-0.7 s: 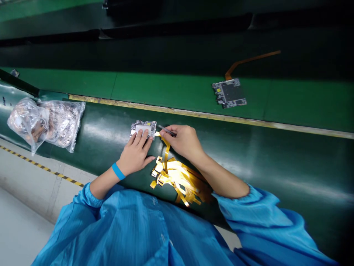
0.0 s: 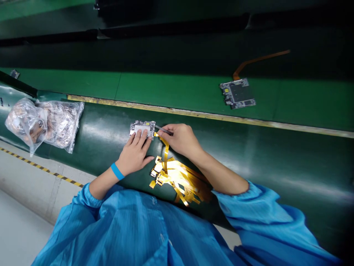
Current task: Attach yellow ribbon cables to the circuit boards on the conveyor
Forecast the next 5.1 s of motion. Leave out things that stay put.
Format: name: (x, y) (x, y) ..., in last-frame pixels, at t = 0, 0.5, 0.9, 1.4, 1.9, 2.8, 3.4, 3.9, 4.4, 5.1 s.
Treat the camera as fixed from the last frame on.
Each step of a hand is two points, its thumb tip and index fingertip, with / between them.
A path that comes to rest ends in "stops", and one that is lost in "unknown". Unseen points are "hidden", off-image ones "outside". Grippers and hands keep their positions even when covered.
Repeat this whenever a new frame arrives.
grey circuit board: (143, 129) (142, 130) (142, 130) (141, 130) (142, 131) (143, 132) (142, 86) stops
grey circuit board: hidden hidden hidden hidden hidden hidden hidden outside (282, 146) (179, 128)
yellow ribbon cable: (166, 150) (166, 150) (165, 149) (163, 149) (168, 151) (169, 149) (167, 69) stops
dark metal tweezers: (164, 130) (163, 130) (162, 130) (159, 129) (159, 131) (159, 126) (161, 127) (313, 139) (246, 144) (175, 149)
left hand: (153, 158)/(151, 138) (151, 158)/(151, 140) (152, 160)/(155, 144) (154, 160)/(156, 143) (156, 160)/(156, 143) (143, 156)/(143, 150) (141, 155)/(142, 153) (155, 154)/(157, 152) (157, 155)/(160, 153) (152, 152)/(153, 147)
right hand: (158, 132)/(157, 134) (157, 132)/(156, 134) (156, 132)/(155, 134) (154, 131)/(153, 134) (153, 130)/(154, 132) (151, 130)/(154, 128) (161, 126)/(160, 124) (297, 137)/(301, 136) unknown

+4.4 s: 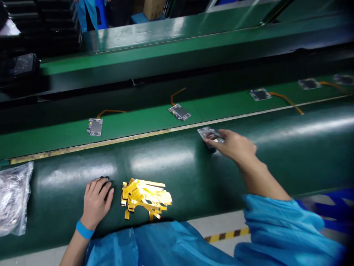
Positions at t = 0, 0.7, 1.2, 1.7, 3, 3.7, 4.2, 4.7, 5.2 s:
grey circuit board: (173, 147) (120, 156) (122, 156) (111, 160) (112, 159) stops
yellow ribbon cable: hidden hidden hidden (139, 189) (140, 169) (141, 170) (141, 168) stops
dark metal tweezers: (161, 151) (124, 174) (124, 194) (127, 184) (127, 155) stops
left hand: (110, 188)/(112, 184) (106, 187)/(107, 181) (121, 167)/(122, 153) (109, 169)/(112, 159) (114, 168)/(115, 163) (115, 177)/(116, 169) (117, 180)/(119, 166) (126, 181)/(122, 162) (130, 180)/(122, 161)

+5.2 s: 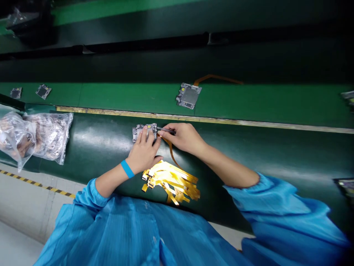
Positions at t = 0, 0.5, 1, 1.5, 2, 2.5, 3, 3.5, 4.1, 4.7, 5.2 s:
grey circuit board: (145, 133) (146, 134) (145, 133) (142, 86) stops
grey circuit board: (347, 188) (347, 188) (347, 188) (347, 188) (347, 188) (238, 151) (161, 124) (148, 124) (144, 136) stops
yellow ribbon cable: (171, 150) (173, 153) (173, 160) (189, 58) stops
yellow ribbon cable: hidden hidden hidden hidden hidden hidden hidden hidden (165, 177) (172, 161) (163, 157)
dark metal tweezers: (166, 130) (168, 132) (165, 141) (164, 147) (297, 155) (243, 148) (201, 142) (166, 164) (158, 166) (177, 145) (162, 140)
left hand: (162, 158)/(159, 137) (162, 158)/(160, 136) (158, 164)/(156, 150) (149, 168)/(149, 160) (155, 164)/(157, 158) (156, 164)/(160, 159) (155, 150)/(158, 142) (142, 131)/(149, 126) (141, 142)/(145, 136) (151, 139)/(148, 136) (143, 139)/(144, 141)
right hand: (160, 132)/(160, 134) (159, 134)/(161, 134) (155, 143)/(155, 141) (160, 147)/(158, 135) (277, 152)/(280, 148) unknown

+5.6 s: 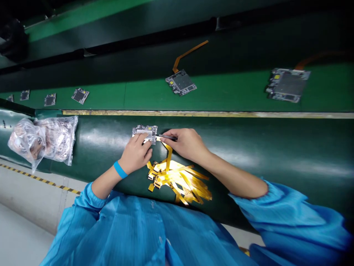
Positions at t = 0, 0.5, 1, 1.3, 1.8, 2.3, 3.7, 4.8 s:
grey circuit board: (145, 134) (144, 134) (143, 134) (143, 134) (141, 134) (140, 134) (165, 99) (165, 99)
grey circuit board: (80, 95) (80, 95) (80, 95) (80, 95) (80, 95) (80, 95) (80, 95) (113, 93)
yellow ribbon cable: (169, 155) (166, 155) (164, 154) (162, 154) (160, 154) (160, 154) (199, 105) (199, 105)
dark metal tweezers: (167, 137) (167, 137) (165, 136) (165, 136) (165, 136) (164, 137) (193, 130) (163, 169)
left hand: (150, 149)/(150, 145) (152, 154)/(152, 145) (157, 159)/(156, 142) (160, 160)/(157, 140) (161, 159)/(156, 140) (160, 159)/(156, 139) (120, 133)/(119, 127) (113, 105)/(120, 83)
right hand: (161, 138)/(160, 139) (160, 139)/(159, 139) (160, 138)/(158, 139) (160, 138)/(158, 138) (158, 134)/(156, 135) (157, 136)/(159, 137) (186, 130)/(185, 128) (160, 169)/(158, 168)

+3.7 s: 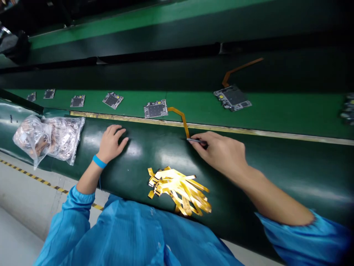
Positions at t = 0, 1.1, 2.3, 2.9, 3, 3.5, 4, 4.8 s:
grey circuit board: (113, 100) (124, 99) (136, 138) (134, 140) (134, 140) (133, 141) (132, 141) (130, 140)
yellow ribbon cable: hidden hidden (171, 160) (161, 158) (161, 158) (159, 157) (157, 159) (155, 159)
dark metal tweezers: (197, 141) (165, 176) (167, 144) (158, 141) (157, 141) stops
left hand: (126, 137)/(125, 131) (121, 110)/(129, 91) (143, 145)/(142, 145) (139, 145)/(141, 147) (138, 148)/(140, 150) (143, 165)/(143, 151) (147, 167)/(142, 149) (146, 167)/(142, 149)
right hand: (190, 141)/(189, 139) (163, 176)/(160, 175) (158, 145)/(160, 151) (152, 143)/(151, 146) stops

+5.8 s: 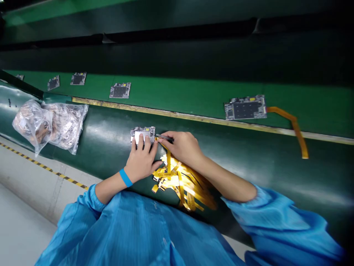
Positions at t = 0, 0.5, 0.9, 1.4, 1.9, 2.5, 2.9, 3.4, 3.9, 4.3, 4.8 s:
grey circuit board: (143, 135) (140, 135) (137, 135) (132, 130) (140, 95) stops
grey circuit board: (120, 90) (120, 90) (120, 90) (120, 90) (120, 90) (132, 87) (132, 86) (128, 93) (126, 127) (123, 126) (121, 126)
yellow ribbon cable: (169, 157) (164, 159) (162, 157) (159, 157) (155, 71) stops
dark metal tweezers: (165, 137) (163, 137) (164, 134) (167, 130) (169, 126) (143, 131) (162, 127) (148, 167) (143, 166) (165, 130) (164, 129)
left hand: (161, 162)/(156, 142) (160, 162)/(155, 141) (158, 161)/(153, 140) (154, 171)/(151, 156) (133, 128)/(134, 121) (128, 98)/(132, 84) (130, 101)/(132, 84) (128, 107)/(132, 84) (127, 135)/(138, 124) (132, 137)/(138, 130) (132, 136)/(138, 131)
right hand: (160, 139)/(158, 139) (156, 137)/(154, 138) (155, 136)/(156, 138) (146, 132)/(145, 126) (164, 127)/(163, 125) (142, 132)/(140, 124) (157, 127)/(156, 121) (147, 166)/(146, 165) (147, 159)/(139, 159) (150, 134)/(151, 133) (148, 132)/(150, 131)

